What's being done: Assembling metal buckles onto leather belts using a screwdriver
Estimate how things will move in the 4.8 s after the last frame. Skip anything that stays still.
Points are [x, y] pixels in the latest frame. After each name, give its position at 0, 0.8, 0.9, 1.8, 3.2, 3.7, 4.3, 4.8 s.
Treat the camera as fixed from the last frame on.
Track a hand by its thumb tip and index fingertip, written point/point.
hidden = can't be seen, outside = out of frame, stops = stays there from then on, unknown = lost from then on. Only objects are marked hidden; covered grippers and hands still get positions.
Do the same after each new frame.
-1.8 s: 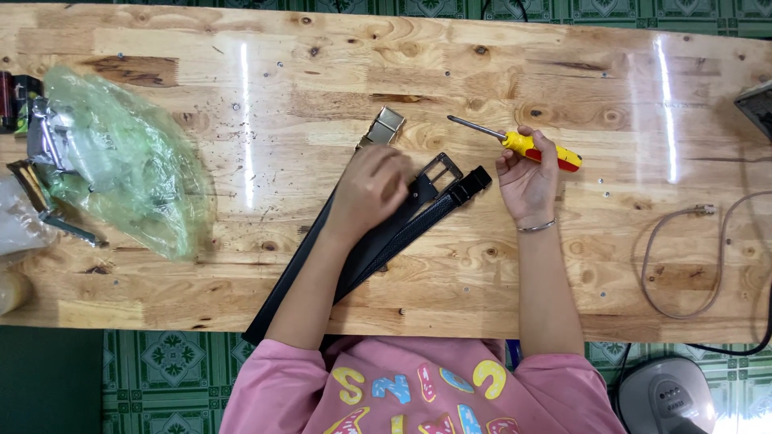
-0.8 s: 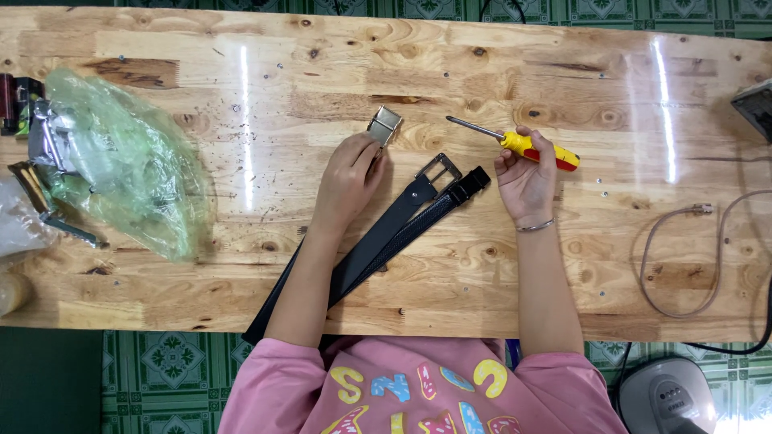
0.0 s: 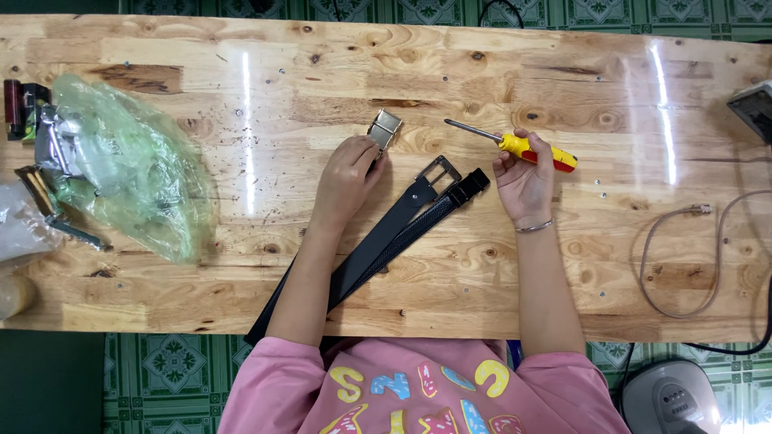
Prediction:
yellow and red screwdriver: [515, 145] [515, 145] [515, 144] [515, 144] [515, 144] [515, 145] [521, 165] [512, 164]
black belt with open-frame pin buckle: [414, 197] [414, 197] [414, 197] [419, 192] [421, 190] [429, 190] stops
left hand: [389, 158]/[380, 149] [426, 195]/[427, 174] [429, 200]/[432, 178] [427, 200]/[432, 169] [432, 198]/[420, 168] [440, 193]/[429, 169] [440, 195]/[424, 162] [441, 193]/[425, 187]
right hand: [534, 136]/[518, 132] [532, 136]/[517, 132] [533, 136]/[517, 132] [532, 136]/[517, 133] [532, 137]/[518, 134] [533, 135]/[517, 133] [540, 144]/[531, 151] [528, 144]/[522, 153]

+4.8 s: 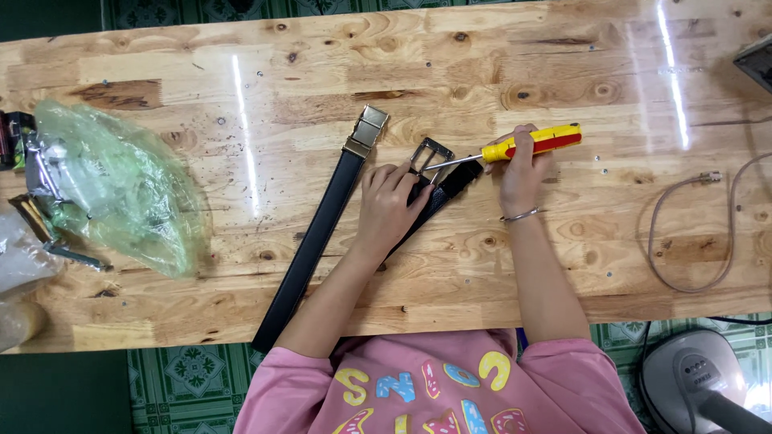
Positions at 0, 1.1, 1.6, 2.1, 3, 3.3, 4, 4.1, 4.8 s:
yellow and red screwdriver: [504, 149] [518, 158] [521, 162] [517, 162] [503, 165] [502, 165] [513, 155] [513, 154] [529, 152]
black belt with open-frame pin buckle: [416, 188] [422, 178] [421, 177] [419, 178] [419, 171] [420, 171] stops
left hand: [432, 186]/[416, 181] [439, 191]/[434, 171] [435, 189]/[436, 173] [435, 182]/[433, 172] [432, 174]/[424, 168] stops
right hand: [519, 127]/[514, 137] [532, 138]/[522, 148] [536, 142]/[529, 151] [532, 143]/[524, 151] [512, 145]/[508, 156] [511, 145]/[507, 156] [526, 132]/[517, 144] [530, 132]/[520, 143] [551, 133]/[537, 143]

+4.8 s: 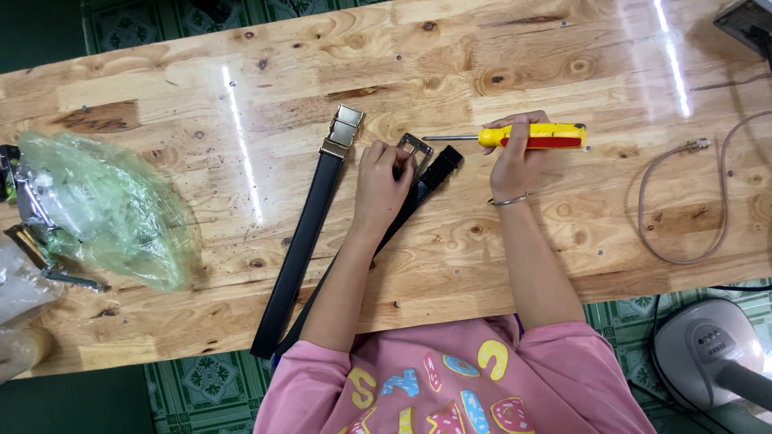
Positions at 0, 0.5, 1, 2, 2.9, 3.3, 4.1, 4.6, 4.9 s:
left hand: [410, 162]/[406, 159] [410, 163]/[406, 160] [411, 163]/[406, 161] [417, 160]/[423, 147] [418, 156]/[424, 145] [420, 152]/[423, 140] [417, 158]/[415, 153] stops

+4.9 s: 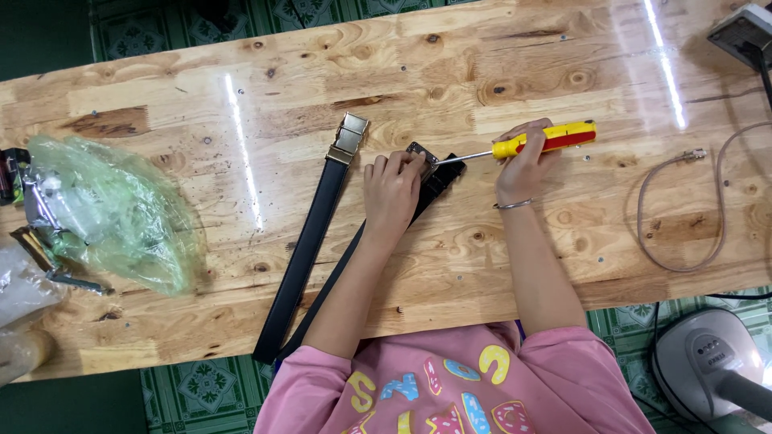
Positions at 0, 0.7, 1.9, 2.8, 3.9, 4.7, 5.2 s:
yellow and red screwdriver: [514, 147] [492, 164] [487, 164] [528, 124] [530, 121] [529, 122] [512, 129]
black belt with open-frame pin buckle: [407, 170] [410, 170] [409, 169] [398, 180] [399, 185] stops
left hand: [416, 167]/[423, 159] [418, 166]/[426, 156] [416, 175]/[428, 156] [413, 172]/[415, 151] [414, 194]/[403, 163] [415, 190]/[410, 157] [415, 190]/[410, 157]
right hand: [532, 122]/[521, 136] [501, 144]/[496, 155] [497, 146]/[493, 154] [531, 121]/[536, 117] [532, 116]/[539, 113] [531, 115]/[536, 112] [517, 120]/[518, 119]

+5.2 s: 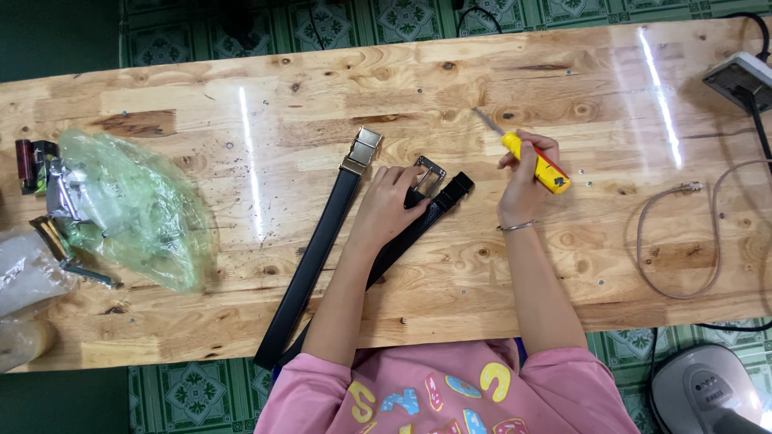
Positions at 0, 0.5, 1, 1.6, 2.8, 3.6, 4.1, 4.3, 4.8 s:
yellow and red screwdriver: [521, 151] [514, 152] [516, 139] [466, 133] [438, 144] [434, 50] [427, 35] [421, 36] [400, 41]
left hand: [426, 203]/[423, 171] [426, 203]/[423, 172] [427, 202]/[420, 152] [428, 206]/[420, 148] [427, 205]/[418, 151] stops
right hand: [527, 142]/[527, 141] [523, 142]/[522, 141] [509, 136]/[525, 133] [458, 147]/[473, 128] [430, 166]/[430, 139] [419, 56]/[434, 34] [417, 28]/[443, 1] [401, 2]/[426, 11] [385, 7]/outside

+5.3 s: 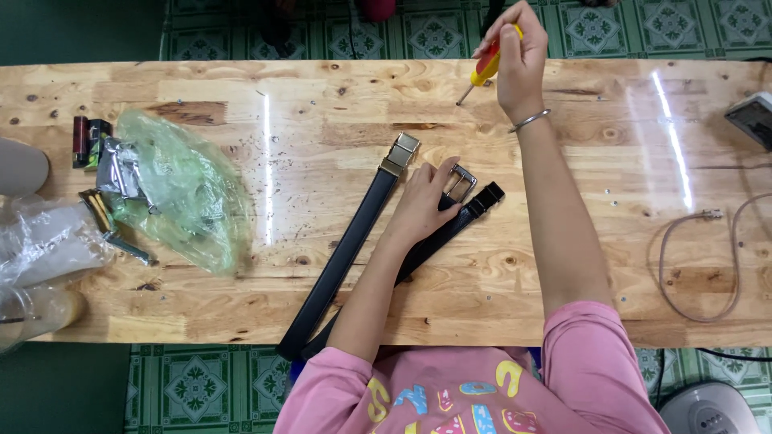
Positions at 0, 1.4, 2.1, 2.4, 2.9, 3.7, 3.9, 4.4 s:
yellow and red screwdriver: [489, 64] [495, 62] [523, 108] [533, 159] [531, 179] stops
left hand: [458, 205]/[458, 162] [460, 203]/[459, 158] [458, 203]/[456, 155] [456, 203]/[451, 149] [458, 207]/[455, 157] [458, 206]/[459, 179] stops
right hand: [504, 24]/[494, 37] [475, 39]/[485, 59] [482, 105]/[494, 98] [514, 152]/[522, 151] [523, 165]/[527, 170] [540, 164]/[540, 170] stops

